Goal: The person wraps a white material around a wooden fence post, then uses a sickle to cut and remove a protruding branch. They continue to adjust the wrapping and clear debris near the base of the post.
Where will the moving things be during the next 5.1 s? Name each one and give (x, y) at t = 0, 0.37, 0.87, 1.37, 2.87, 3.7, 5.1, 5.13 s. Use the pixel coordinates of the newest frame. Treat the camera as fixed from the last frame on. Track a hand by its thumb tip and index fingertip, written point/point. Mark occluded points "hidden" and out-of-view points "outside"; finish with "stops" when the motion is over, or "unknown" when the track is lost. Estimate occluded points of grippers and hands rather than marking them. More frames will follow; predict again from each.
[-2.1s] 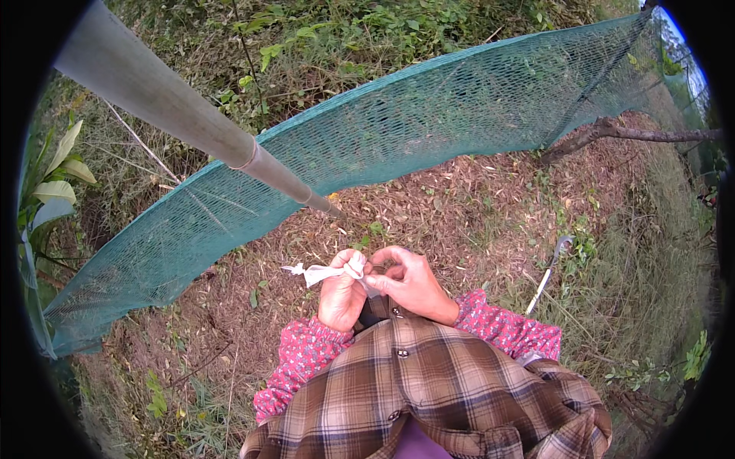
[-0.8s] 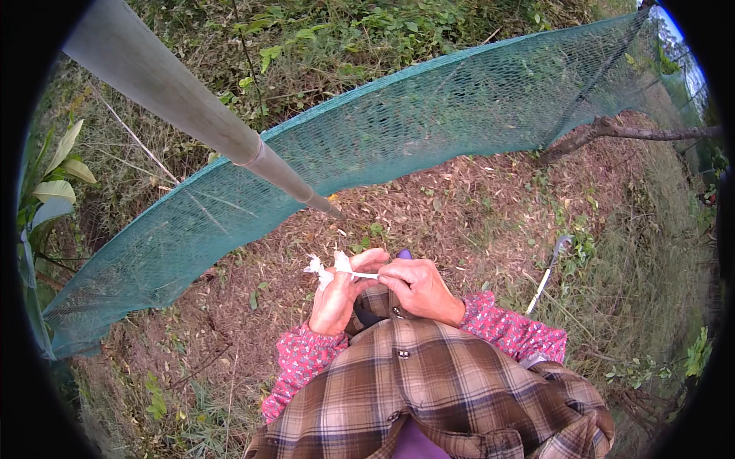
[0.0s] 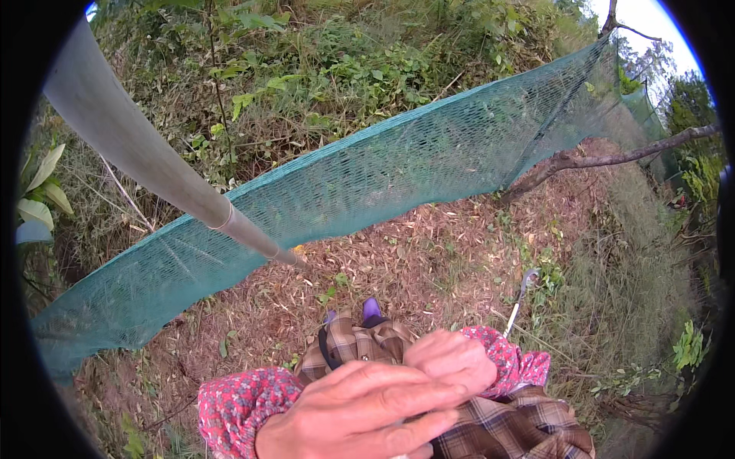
white cloth strip: (336, 387) (366, 440) (369, 433) (354, 326) (325, 303) (350, 330) hidden hidden
left hand: (430, 451)/(453, 410) (420, 426)/(423, 408) (353, 458)/(336, 449) (348, 332)/(325, 330) (317, 303)/(313, 301) (351, 318)/(346, 313) (471, 451)/outside (468, 452)/outside
right hand: (425, 391)/(425, 396) (393, 372)/(385, 367) (400, 420)/(380, 412) (398, 406)/(372, 389) (338, 315)/(331, 302) (366, 331)/(344, 335) (471, 435)/(440, 424) (470, 434)/(440, 423)

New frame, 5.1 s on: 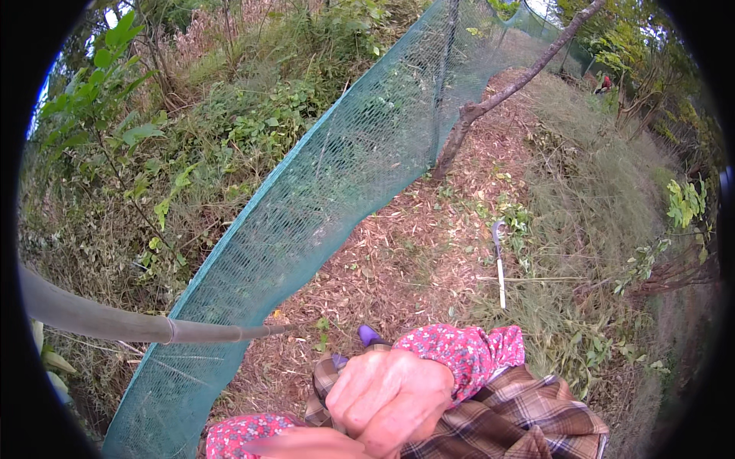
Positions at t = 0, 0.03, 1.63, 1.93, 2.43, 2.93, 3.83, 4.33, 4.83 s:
white cloth strip: hidden hidden (288, 370) (294, 378) (312, 368) (322, 387) (305, 375) (321, 386) (318, 381)
left hand: outside outside (285, 369)/(283, 367) (294, 372)/(287, 359) (301, 366)/(301, 364) (313, 372)/(308, 369) (300, 365)/(299, 366) (307, 368)/(304, 364) (309, 370)/(308, 366)
right hand: (386, 458)/(365, 451) (386, 457)/(366, 450) (308, 369)/(297, 362) (306, 372)/(302, 365) (316, 373)/(308, 366) (311, 375)/(309, 371) (313, 379)/(303, 372) (317, 378)/(309, 375) (315, 368)/(308, 357)

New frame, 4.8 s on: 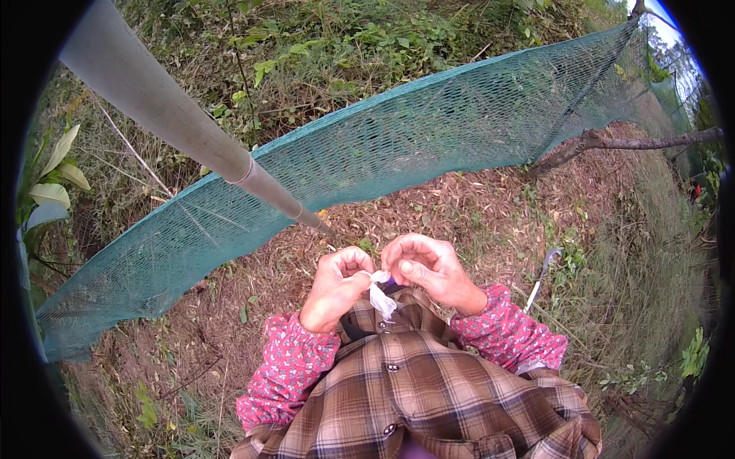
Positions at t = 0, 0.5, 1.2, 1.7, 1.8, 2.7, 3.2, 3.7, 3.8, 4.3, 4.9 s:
white cloth strip: (380, 294) (389, 300) (361, 272) (364, 267) (365, 265) (367, 254) (370, 259) (372, 262) (371, 260) (381, 268) (379, 260)
left hand: (371, 278)/(374, 274) (380, 284)/(382, 280) (363, 270)/(364, 266) (377, 279)/(383, 280) (380, 285)/(389, 282) (359, 270)/(363, 267) (363, 265)/(365, 263) (357, 264)/(361, 262) stops
right hand: (393, 278)/(390, 264) (398, 257)/(400, 254) (385, 262)/(381, 253) (383, 295)/(377, 289) (383, 302)/(376, 296) (376, 258)/(380, 252) (378, 256)/(372, 256) (375, 269)/(370, 263) (376, 273)/(374, 261) (387, 267)/(378, 273) (381, 269)/(376, 257)

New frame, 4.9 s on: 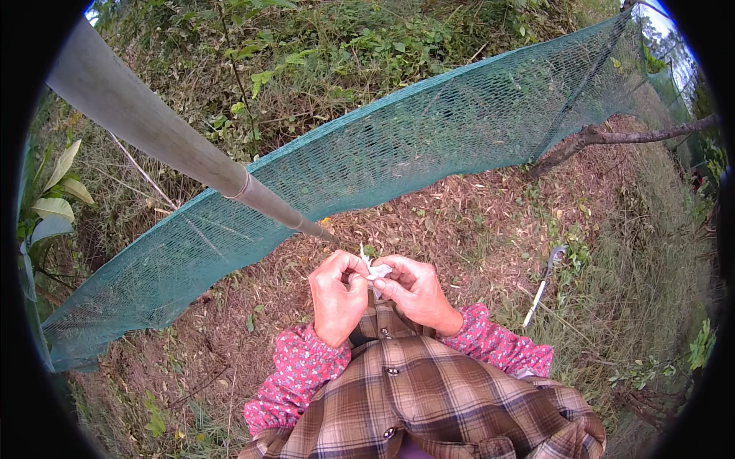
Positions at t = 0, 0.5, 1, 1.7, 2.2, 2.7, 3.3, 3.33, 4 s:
white cloth strip: (376, 272) (381, 269) (379, 271) (378, 285) (374, 325) hidden hidden hidden (273, 304)
left hand: (355, 275)/(360, 273) (363, 276)/(368, 274) (358, 273)/(362, 271) (358, 277)/(364, 275) (351, 305)/(358, 310) (483, 436)/(482, 444) (482, 441)/(486, 446) (480, 442)/(484, 447) (277, 287)/(271, 272)
right hand: (378, 282)/(373, 269) (383, 275)/(379, 264) (379, 272)/(375, 262) (388, 276)/(382, 268) (393, 328)/(377, 301) outside (407, 424)/(415, 411) (399, 413)/(408, 404) (388, 287)/(390, 285)

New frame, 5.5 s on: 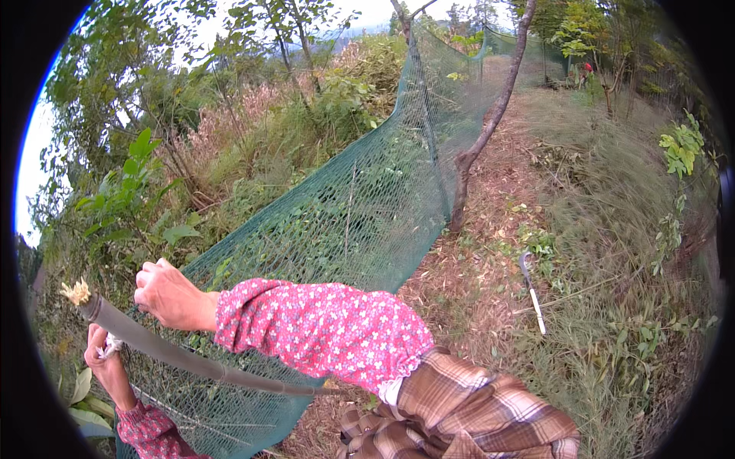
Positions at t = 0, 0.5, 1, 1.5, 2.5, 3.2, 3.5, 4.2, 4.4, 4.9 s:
white cloth strip: (111, 343) (106, 334) (107, 332) (136, 352) (282, 413) (191, 389) (167, 391) outside hidden (113, 448)
green mesh netting: (276, 252) (234, 343) (232, 353) (231, 360) (196, 368) (248, 333) (249, 344) (228, 355) (177, 372) (149, 389)
bamboo pole: (189, 361) (189, 361) (189, 361) (189, 361) (189, 361) (189, 361) (189, 361) (189, 361) (189, 361) (189, 386)
left hand: (112, 335)/(114, 327) (109, 328)/(106, 314) (109, 330)/(106, 316) (139, 345)/(137, 334) (274, 411)/(279, 411) (188, 384)/(197, 364) (169, 384)/(185, 364) outside/(166, 440) unknown
right hand: (147, 307)/(151, 302) (130, 295)/(127, 292) (130, 295)/(129, 295) (158, 318)/(155, 312) (133, 267)/(137, 273) (271, 382)/(264, 378) (278, 372)/(280, 352) (225, 360)/(215, 361) (229, 363)/(217, 365) (174, 408)/(159, 380)

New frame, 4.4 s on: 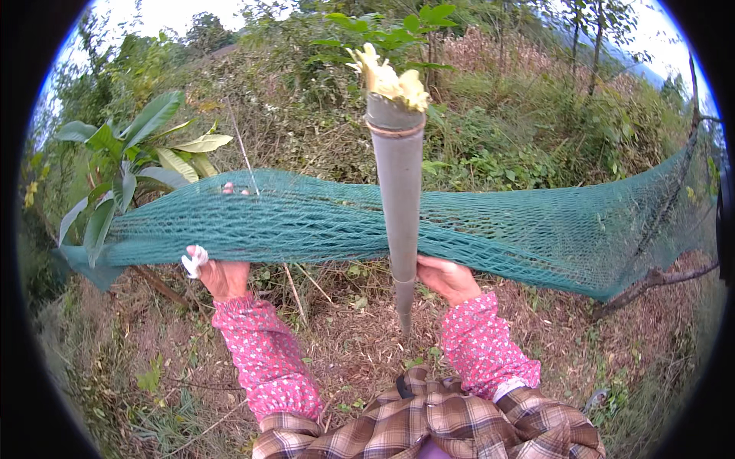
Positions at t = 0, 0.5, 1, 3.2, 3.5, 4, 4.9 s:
white cloth strip: (195, 260) (211, 222) (174, 196) (121, 166) (185, 237) (227, 250) (409, 201)
green mesh netting: (362, 220) (323, 211) (281, 202) (200, 225) (271, 278) (349, 295) (384, 282)
bamboo pole: (402, 247) (401, 252) (326, 235) (239, 167) (329, 165) (295, 214) (392, 217)
left hand: (192, 255)/(214, 208) (206, 203)/(238, 176) (168, 191)/(190, 171) (124, 146)/(130, 159) (185, 225)/(183, 240) (232, 242)/(226, 245) (411, 196)/(413, 191)
right hand: (420, 255)/(403, 245) (383, 263)/(378, 224) (286, 239)/(298, 195) (206, 172)/(218, 132) (304, 171)/(320, 136) (405, 364)/(403, 363) (415, 390)/(416, 388)

